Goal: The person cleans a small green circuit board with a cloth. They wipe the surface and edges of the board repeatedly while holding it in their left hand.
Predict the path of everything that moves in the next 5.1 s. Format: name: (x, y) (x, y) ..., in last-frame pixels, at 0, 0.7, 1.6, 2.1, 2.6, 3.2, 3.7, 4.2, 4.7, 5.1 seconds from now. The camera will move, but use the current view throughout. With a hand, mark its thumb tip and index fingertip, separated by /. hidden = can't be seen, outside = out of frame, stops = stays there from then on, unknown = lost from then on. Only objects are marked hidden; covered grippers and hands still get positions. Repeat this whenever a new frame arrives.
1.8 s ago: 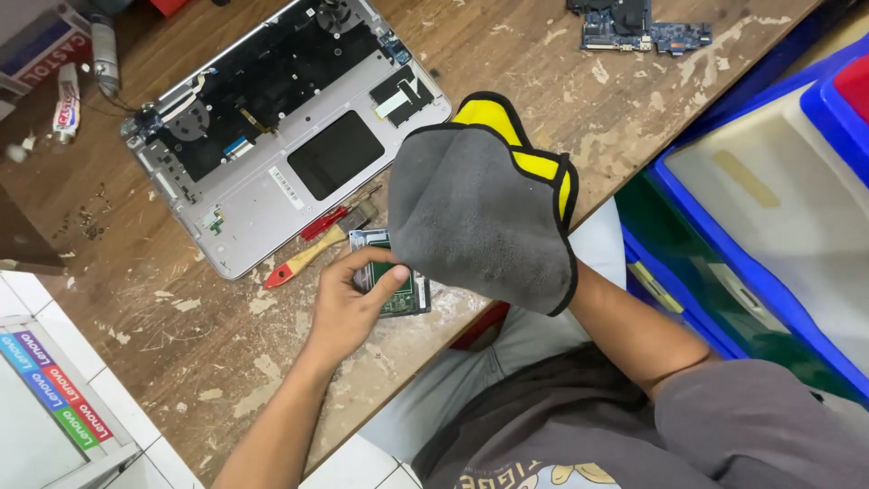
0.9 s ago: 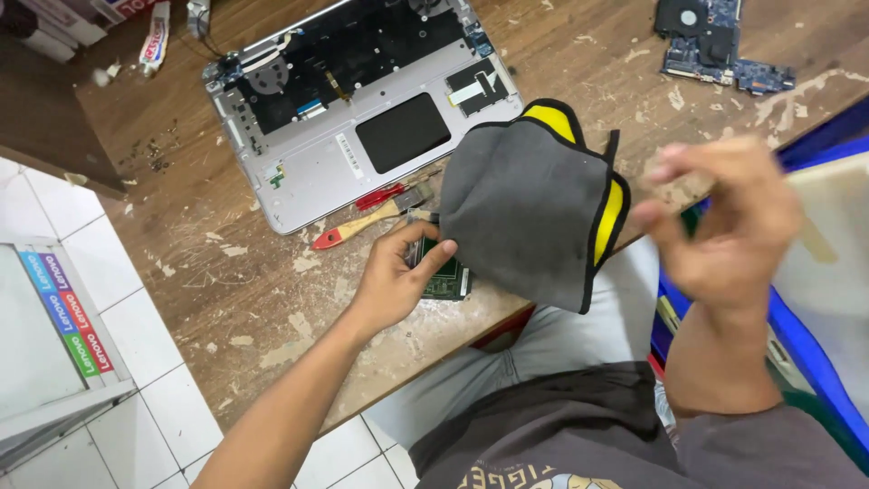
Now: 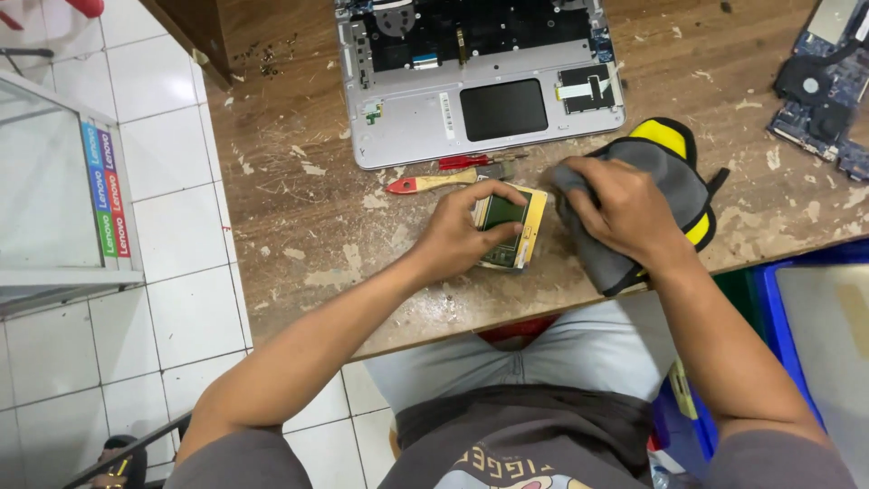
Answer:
small green circuit board in metal frame: (506, 228) (496, 178) (488, 152) (490, 152) (487, 151) (482, 147) (485, 149) (489, 147) (492, 146) (493, 157)
gray and yellow microfiber cloth: (641, 201) (652, 154) (622, 113) (623, 121) (623, 122) (612, 128) stops
left hand: (524, 230)/(522, 203) (503, 178)/(500, 146) (492, 126)/(487, 100) (497, 129)/(495, 102) (495, 130)/(488, 95) (488, 123)/(479, 92) (495, 126)/(490, 98) (493, 132)/(501, 125) (491, 140)/(498, 127) (490, 147)/(502, 126)
right hand: (565, 194)/(561, 167) (566, 144)/(552, 127) (538, 119)/(538, 106) (528, 124)/(529, 111) (526, 131)/(525, 126) (514, 149)/(517, 145) (517, 150)/(516, 144) (517, 154)/(517, 144) (522, 134)/(524, 126) (521, 145)/(525, 143)

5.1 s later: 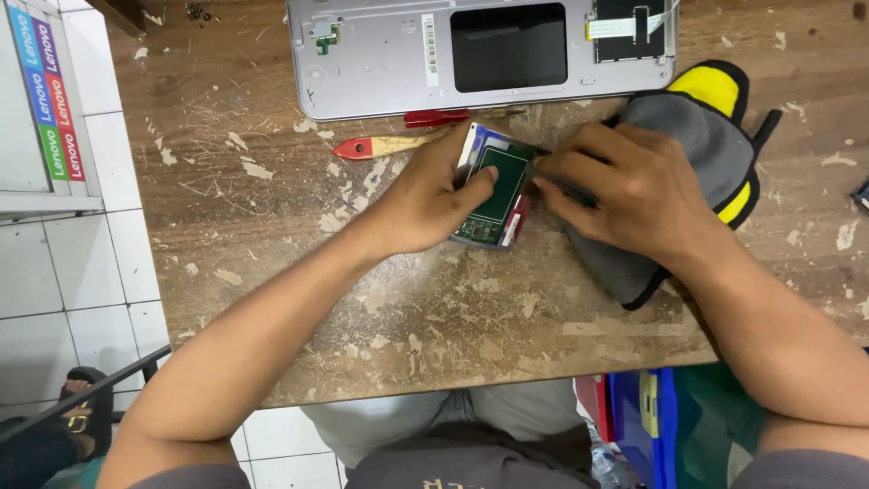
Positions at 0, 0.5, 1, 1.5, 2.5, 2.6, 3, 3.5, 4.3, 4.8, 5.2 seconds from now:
small green circuit board in metal frame: (494, 187) (493, 187) (490, 189) (493, 197) (483, 212) stops
gray and yellow microfiber cloth: (665, 179) (665, 176) (667, 154) (668, 147) (679, 178) (673, 176) (676, 179) (682, 176) (664, 179) (670, 182) (666, 191)
left hand: (492, 178)/(513, 151) (505, 212)/(513, 156) (495, 191)/(509, 153) (492, 198)/(497, 150) outside unknown
right hand: (534, 183)/(540, 181) (528, 188)/(526, 179) (529, 185)/(530, 181) (532, 173)/(533, 161) (529, 194)/(527, 185) (527, 194)/(523, 184) (529, 194)/(523, 185) (531, 196)/(529, 184) (522, 190)/(522, 180) (526, 191)/(530, 181) (530, 184)/(536, 176)

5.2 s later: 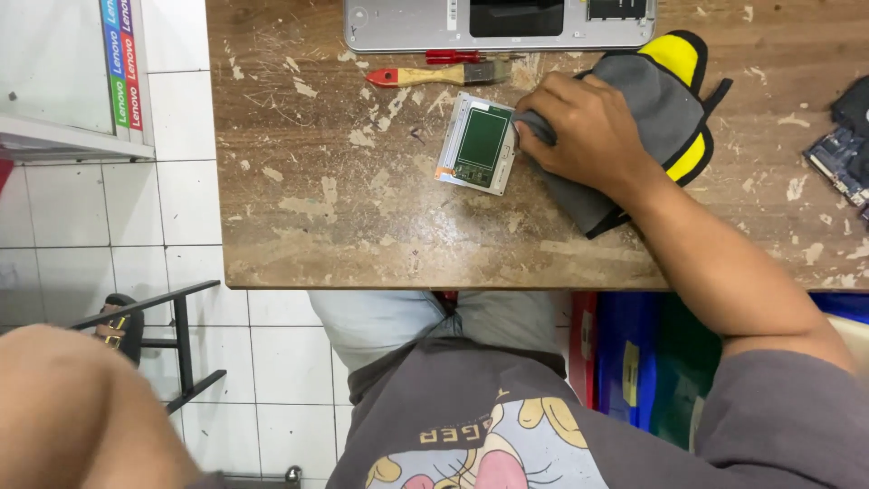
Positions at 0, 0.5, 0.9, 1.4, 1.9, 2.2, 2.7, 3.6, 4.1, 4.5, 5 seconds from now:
small green circuit board in metal frame: (478, 144) (482, 140) (483, 149) (484, 156) (487, 156) (501, 144) (532, 139) stops
gray and yellow microfiber cloth: (630, 130) (636, 132) (627, 123) (616, 121) (622, 117) (639, 119) (673, 109) stops
right hand: (521, 122)/(526, 114) (523, 127)/(526, 114) (524, 117)/(527, 105) (509, 134)/(519, 129) (513, 116)/(525, 116) (534, 103)/(544, 105) (566, 107)/(573, 91) (569, 118)/(573, 108) (570, 114)/(569, 105) (569, 111)/(569, 100) (565, 122)/(564, 110)

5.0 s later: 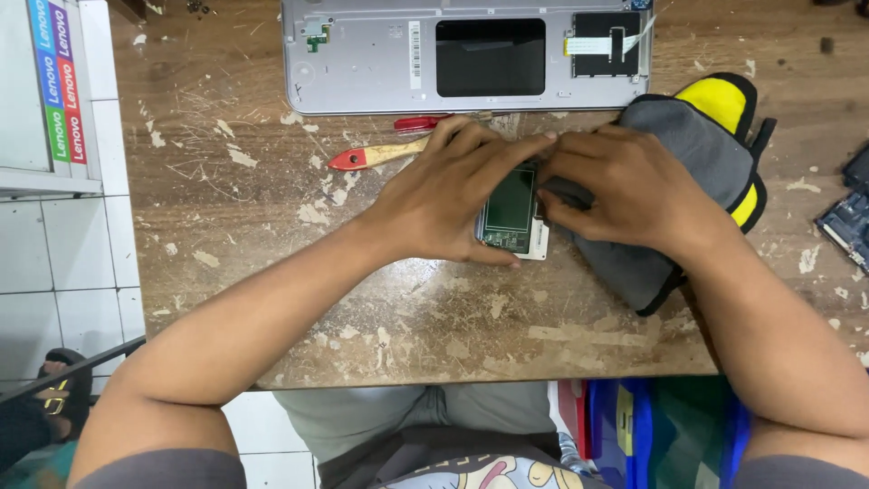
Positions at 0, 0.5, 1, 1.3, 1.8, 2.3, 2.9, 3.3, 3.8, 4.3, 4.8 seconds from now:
right hand: (548, 191)/(546, 177) (549, 187)/(550, 177) (549, 184)/(548, 173) (549, 187)/(546, 178) (550, 173)/(555, 156) (551, 181)/(549, 170) (550, 180)/(558, 165) (551, 188)/(554, 174) (549, 201)/(547, 189) (556, 181)/(552, 168) (555, 200)/(549, 186)

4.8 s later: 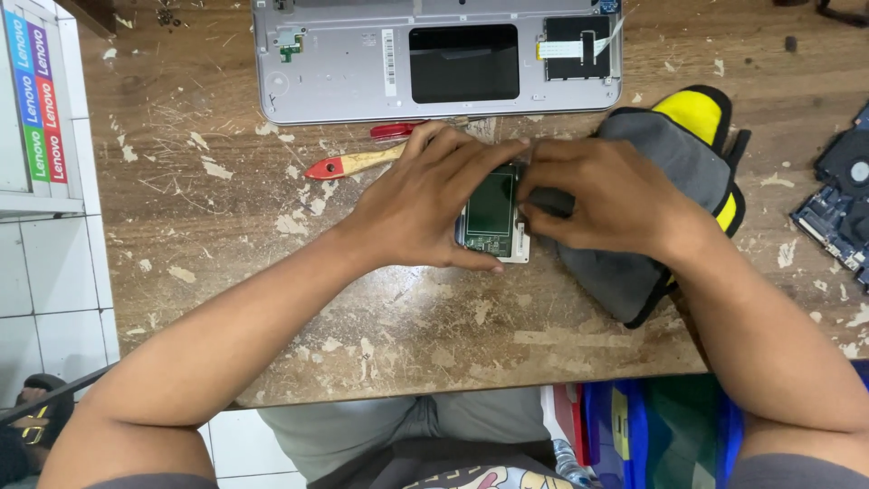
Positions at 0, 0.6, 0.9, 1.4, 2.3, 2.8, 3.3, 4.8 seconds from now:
left hand: (501, 279)/(517, 146) (502, 282)/(519, 147) (501, 281)/(517, 148) (502, 280)/(519, 149) (502, 281)/(521, 150) (502, 279)/(517, 149) (504, 279)/(519, 149) (498, 275)/(510, 197)
right hand: (533, 202)/(527, 189) (534, 188)/(528, 176) (536, 206)/(525, 199) (532, 212)/(520, 204) (520, 248)/(516, 243) (520, 219)/(514, 214) (526, 188)/(522, 176) (534, 182)/(537, 162)

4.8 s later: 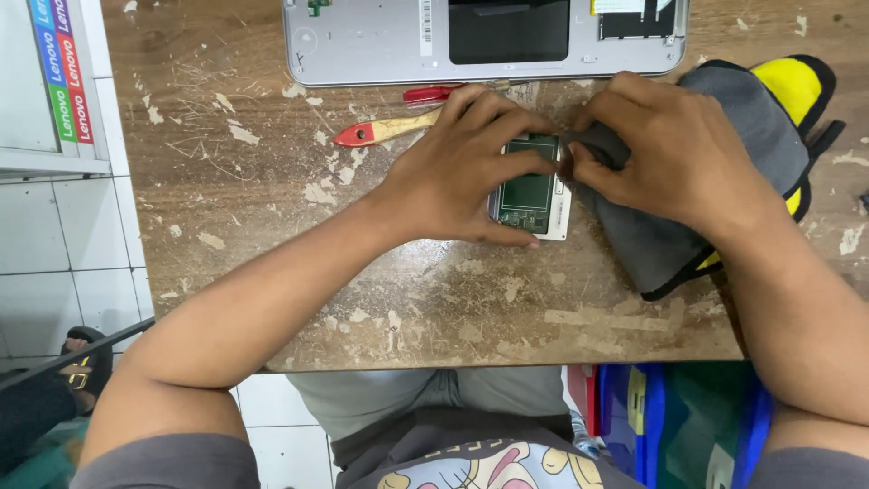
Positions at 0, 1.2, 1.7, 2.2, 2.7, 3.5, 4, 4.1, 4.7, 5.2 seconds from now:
gray and yellow microfiber cloth: (709, 174) (705, 175) (704, 174) (708, 175) (698, 183) (691, 185) (692, 184) (692, 181) (695, 170) (700, 171)
left hand: (532, 250)/(550, 169) (531, 254)/(551, 154) (531, 257)/(553, 146) (529, 255)/(553, 145) (529, 253)/(554, 143) stops
right hand: (577, 152)/(582, 131) (577, 142)/(575, 132) (574, 179)/(575, 169) (575, 162)/(580, 151) (565, 197)/(564, 185) (557, 205)/(558, 193) (559, 201)/(559, 190) (558, 205)/(560, 198) (559, 168)/(573, 158) (558, 172)/(576, 162)

